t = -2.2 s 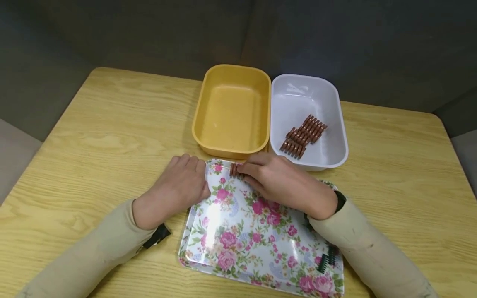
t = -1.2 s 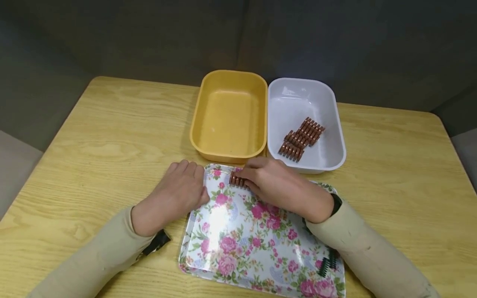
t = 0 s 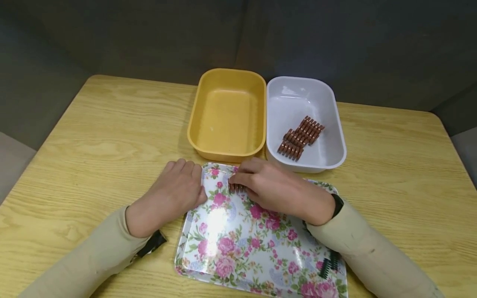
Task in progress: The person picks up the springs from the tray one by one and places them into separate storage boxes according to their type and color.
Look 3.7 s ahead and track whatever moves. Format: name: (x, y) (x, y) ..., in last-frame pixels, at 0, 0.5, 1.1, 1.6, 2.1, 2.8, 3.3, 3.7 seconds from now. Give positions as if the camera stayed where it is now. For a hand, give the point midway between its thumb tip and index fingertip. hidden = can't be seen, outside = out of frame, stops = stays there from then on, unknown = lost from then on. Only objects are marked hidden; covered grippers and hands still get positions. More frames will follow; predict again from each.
copper-brown coil spring: (237, 186) (237, 190) (236, 194) (235, 201) (235, 200) (241, 192) (248, 186) (253, 180)
right hand: (243, 186) (242, 192) (244, 196) (241, 201) (244, 200) (249, 192) (252, 185) (255, 180)

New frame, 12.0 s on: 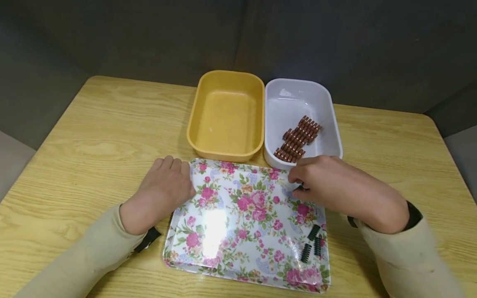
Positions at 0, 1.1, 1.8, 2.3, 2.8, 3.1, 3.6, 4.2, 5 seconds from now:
small dark green spring: (299, 189) (293, 193) (285, 192) (274, 191) (273, 192) (272, 192) (269, 193) (260, 185) (250, 166)
right hand: (297, 194) (294, 195) (290, 195) (280, 195) (279, 196) (279, 196) (274, 195) (262, 189) (255, 170)

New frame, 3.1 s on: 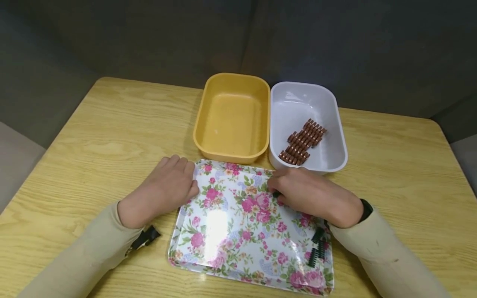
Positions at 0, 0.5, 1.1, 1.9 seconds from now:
small dark green spring: (277, 194) (273, 195) (264, 187) (255, 168)
right hand: (283, 198) (278, 197) (266, 191) (260, 172)

